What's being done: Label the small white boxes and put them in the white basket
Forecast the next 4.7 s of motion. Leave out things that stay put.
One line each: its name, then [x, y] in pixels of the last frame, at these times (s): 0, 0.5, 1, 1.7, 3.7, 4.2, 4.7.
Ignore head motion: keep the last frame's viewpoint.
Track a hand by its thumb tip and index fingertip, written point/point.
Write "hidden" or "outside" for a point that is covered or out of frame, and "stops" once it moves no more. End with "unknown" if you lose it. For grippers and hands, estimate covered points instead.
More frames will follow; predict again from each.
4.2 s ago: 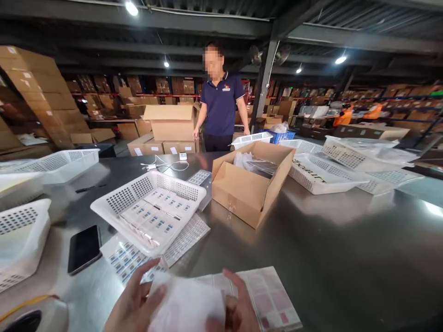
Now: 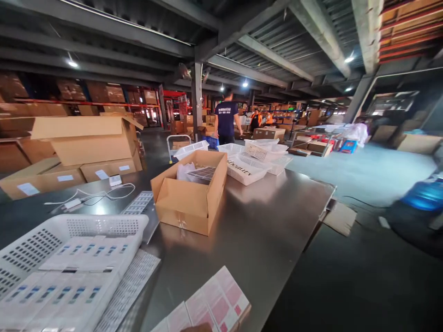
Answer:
silver label sticker: hidden hidden hidden hidden [185, 314] [178, 318] [172, 319]

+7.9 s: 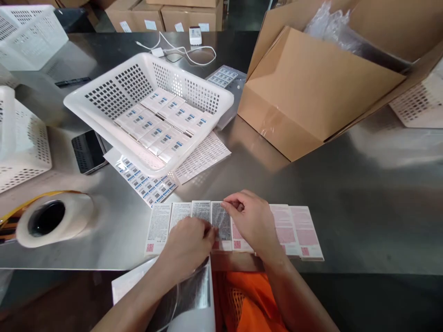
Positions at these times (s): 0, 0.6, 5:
white power bank with cable and charger: [195, 36] [195, 36] [183, 32]
left hand: [212, 226]/[209, 244] [217, 236]/[207, 250] unknown
right hand: [225, 200]/[225, 202] [230, 228]/[223, 206] [167, 16]/[173, 21]

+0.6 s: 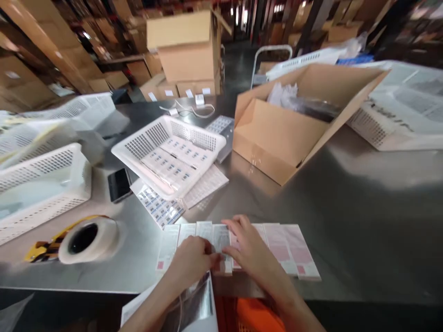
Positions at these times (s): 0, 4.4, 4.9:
white power bank with cable and charger: [199, 100] [191, 99] outside
right hand: [228, 243]/[221, 223] [181, 93]/[185, 95] unknown

